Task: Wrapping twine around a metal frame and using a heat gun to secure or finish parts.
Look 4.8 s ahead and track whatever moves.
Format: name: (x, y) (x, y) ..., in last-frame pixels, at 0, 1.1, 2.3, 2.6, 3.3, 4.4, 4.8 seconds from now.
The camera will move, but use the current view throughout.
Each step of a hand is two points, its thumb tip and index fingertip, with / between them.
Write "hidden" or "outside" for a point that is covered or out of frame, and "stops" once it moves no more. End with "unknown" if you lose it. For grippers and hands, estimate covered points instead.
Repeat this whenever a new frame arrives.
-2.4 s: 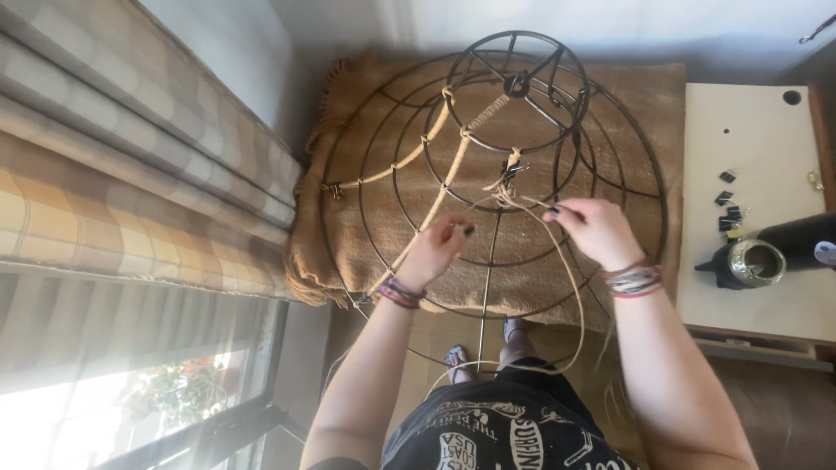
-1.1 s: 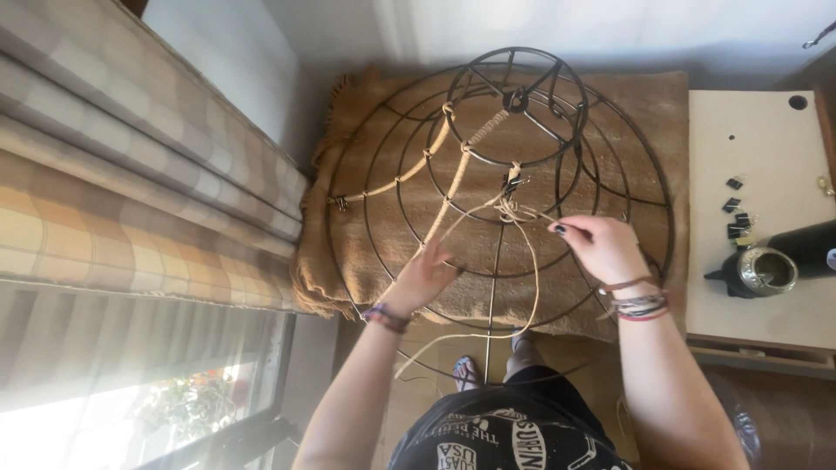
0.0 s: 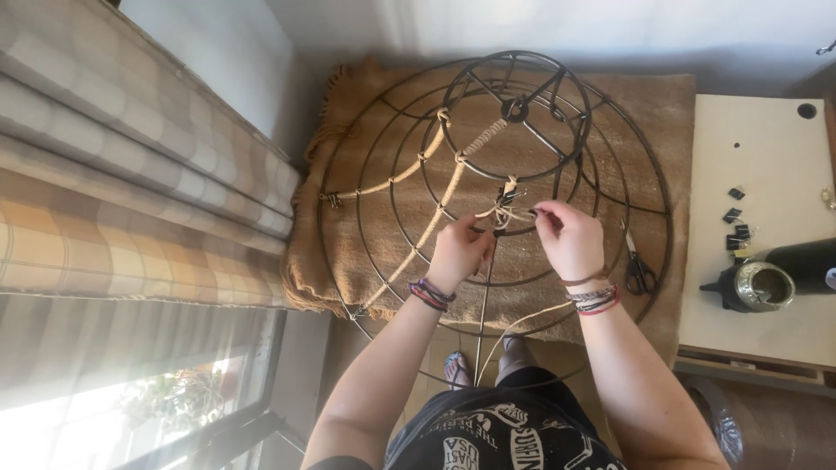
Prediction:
long strand of tan twine: (512, 215) (532, 249) (538, 226) (540, 232) (538, 234) (530, 224) (521, 220)
left hand: (491, 235)/(494, 218) (378, 254)/(378, 274) (453, 254)/(458, 239) (371, 325)/(366, 324) (464, 283)/(472, 245) (456, 272)/(474, 248) (460, 251)/(463, 236)
right hand: (539, 214)/(536, 209) (558, 235)/(551, 245) (571, 236)/(566, 229) (569, 245)/(564, 238) (564, 244)/(560, 239) (562, 232)/(556, 225) (554, 220)/(548, 214)

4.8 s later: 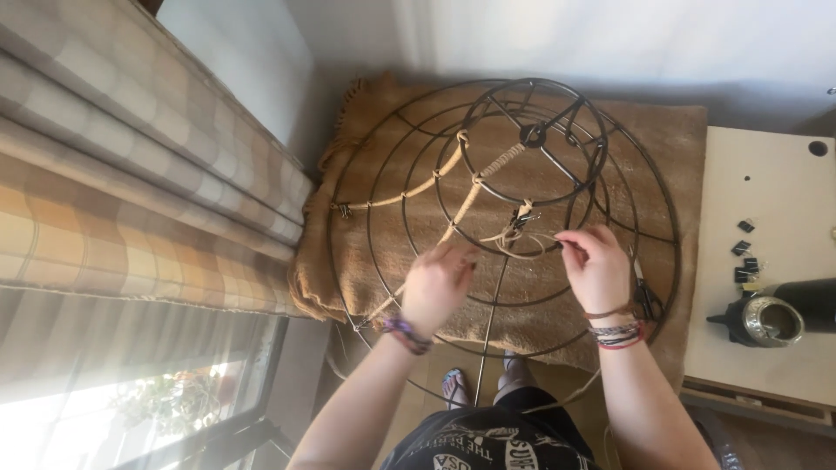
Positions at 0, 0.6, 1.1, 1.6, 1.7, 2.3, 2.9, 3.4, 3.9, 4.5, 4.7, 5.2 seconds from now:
long strand of tan twine: (533, 242) (558, 248) (533, 281) (554, 257) (563, 276) (541, 253) (549, 270) (543, 259) (536, 258) (524, 252) (519, 241) (577, 265)
left hand: (470, 269)/(474, 254) (526, 329)/(543, 310) (405, 308)/(405, 325) (477, 273)/(476, 252) (444, 283)/(452, 273) (455, 292)/(453, 284) (399, 300)/(393, 228) (392, 299)/(398, 293) (462, 278)/(459, 259) (483, 274)/(483, 250) (498, 254)/(495, 247) (537, 334)/(559, 283)
right hand: (565, 243)/(560, 237) (512, 308)/(512, 287) (601, 283)/(603, 312) (588, 284)/(579, 262) (584, 284)/(578, 266) (579, 271)/(568, 259) (575, 269)/(567, 261) (571, 274)/(562, 267) (563, 273)/(556, 266) (556, 249)/(551, 246) (541, 247)/(537, 243) (517, 340)/(500, 324)

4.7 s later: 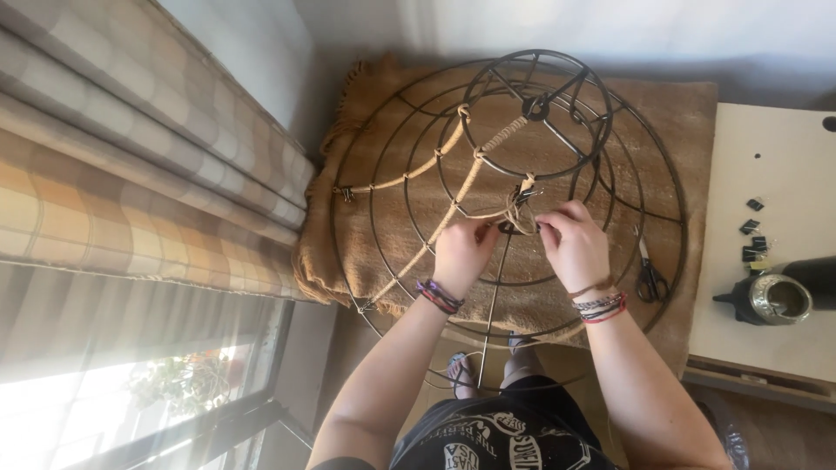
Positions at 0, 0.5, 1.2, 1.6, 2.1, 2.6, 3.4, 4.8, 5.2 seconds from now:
long strand of tan twine: (520, 219) (579, 239) (568, 225) (541, 270) (528, 317) (542, 289) (498, 298) (518, 224) (525, 234)
left hand: (499, 233)/(496, 226) (538, 306)/(560, 256) (352, 309)/(347, 308) (502, 318)/(509, 315) (409, 314)/(417, 318) (378, 316)/(376, 310) (459, 277)/(463, 263) (487, 228)/(487, 219) (502, 247)/(502, 252)
right hand: (542, 226)/(538, 222) (519, 317)/(502, 302) (593, 269)/(583, 246) (559, 283)/(560, 265) (565, 333)/(557, 345) (569, 328)/(562, 312) (520, 260)/(513, 249) (546, 228)/(537, 225) (544, 237)/(538, 225)

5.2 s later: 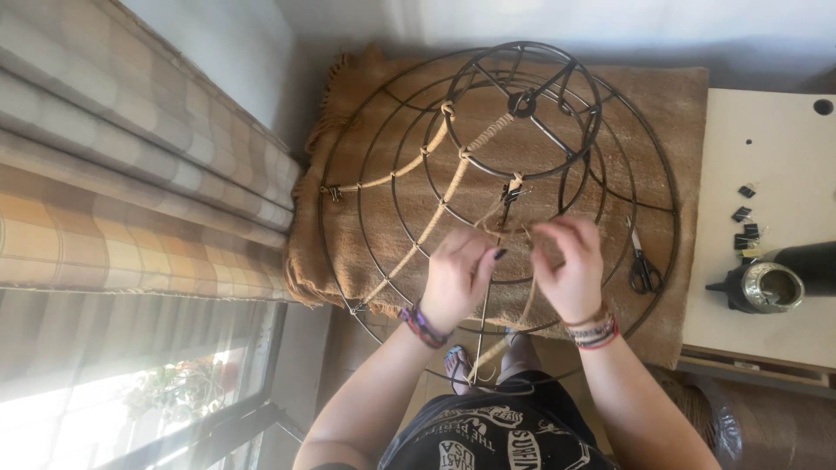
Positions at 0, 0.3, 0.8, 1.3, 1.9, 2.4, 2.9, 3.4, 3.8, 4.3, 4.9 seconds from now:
long strand of tan twine: (520, 235) (545, 259) (518, 257) (511, 283) (526, 301) (550, 286) (546, 284) (552, 272) (541, 268) (501, 296) (524, 294)
left hand: (496, 250)/(497, 255) (499, 277)/(508, 278) (349, 299)/(341, 303) (507, 368)/(528, 364) (461, 313)/(488, 303) (450, 310)/(472, 300) (447, 357)/(445, 368) (430, 293)/(432, 278) (491, 240)/(492, 236) (406, 276)/(406, 286) (336, 315)/(336, 319)
right hand: (539, 237)/(533, 225) (547, 295)/(549, 321) (580, 256)/(581, 287) (509, 306)/(498, 316) (504, 367)/(503, 377) (506, 357)/(499, 361) (493, 323)/(466, 325) (530, 302)/(524, 289) (541, 301)/(534, 292) (558, 258)/(547, 271) (574, 263)/(564, 255)

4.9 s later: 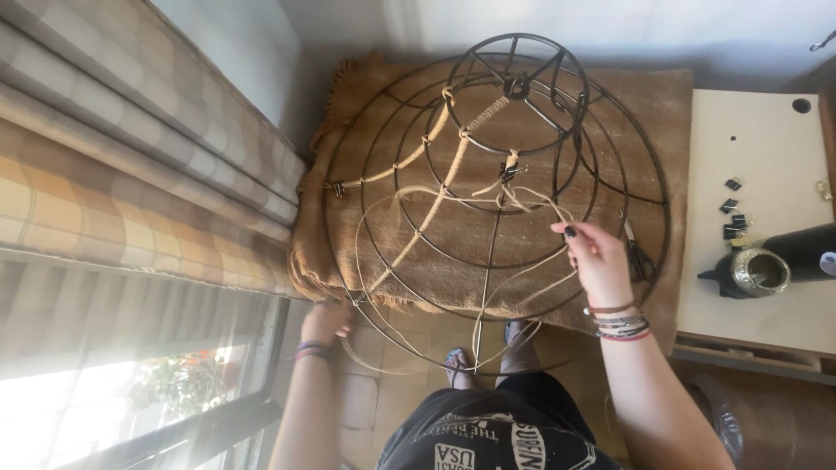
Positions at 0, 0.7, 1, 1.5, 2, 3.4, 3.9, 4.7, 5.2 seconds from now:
long strand of tan twine: (522, 272) (535, 292) (506, 261) (518, 279) (527, 280) (514, 244) (521, 266) (522, 264) (529, 283)
left hand: (341, 300)/(340, 304) (477, 277)/(487, 281) (503, 345)/(521, 349) (486, 326)/(505, 318) (449, 272)/(471, 243) (451, 222)/(466, 233) (483, 315)/(485, 328) (490, 353)/(497, 365) (488, 329)/(501, 329)
right hand: (569, 233)/(560, 227) (512, 319)/(504, 318) (525, 295)/(507, 291) (528, 322)/(513, 318) (527, 337)/(521, 350) (500, 273)/(495, 272) (508, 310)/(481, 296) (517, 307)/(496, 301) (525, 321)/(504, 323)

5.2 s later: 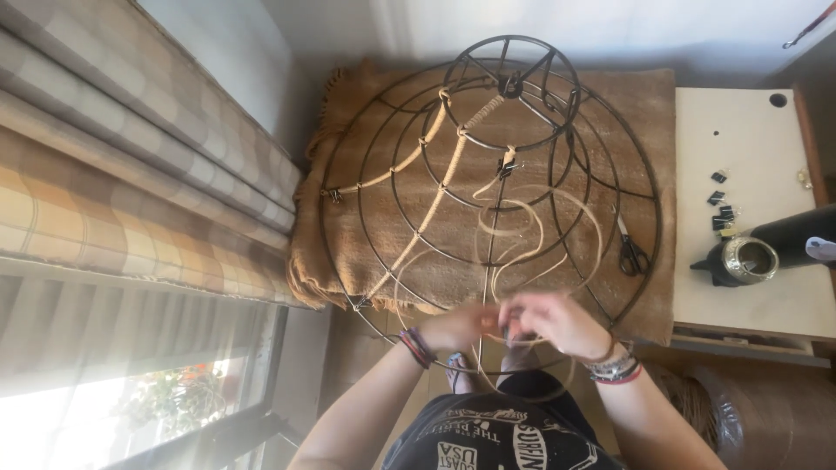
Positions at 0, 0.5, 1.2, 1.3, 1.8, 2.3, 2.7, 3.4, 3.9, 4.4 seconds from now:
long strand of tan twine: (529, 277) (528, 288) (520, 277) (511, 296) (549, 259) (537, 269) (531, 257) (566, 267) (553, 273) (563, 273)
left hand: (490, 324)/(503, 324) (482, 283)/(502, 268) (478, 309)/(485, 306) (471, 271)/(473, 247) (527, 260)/(529, 258) (370, 294)/(357, 303) (499, 285)/(508, 291) (501, 320)/(518, 311) (454, 255)/(445, 250) (472, 286)/(498, 269)
right hand: (526, 314)/(506, 318) (518, 342)/(513, 347) (527, 294)/(505, 295) (517, 324)/(512, 324) (520, 281)/(510, 288) (573, 244)/(569, 271) (542, 259)/(537, 242) (519, 334)/(501, 320) (526, 339)/(529, 343) (517, 351)/(516, 364)

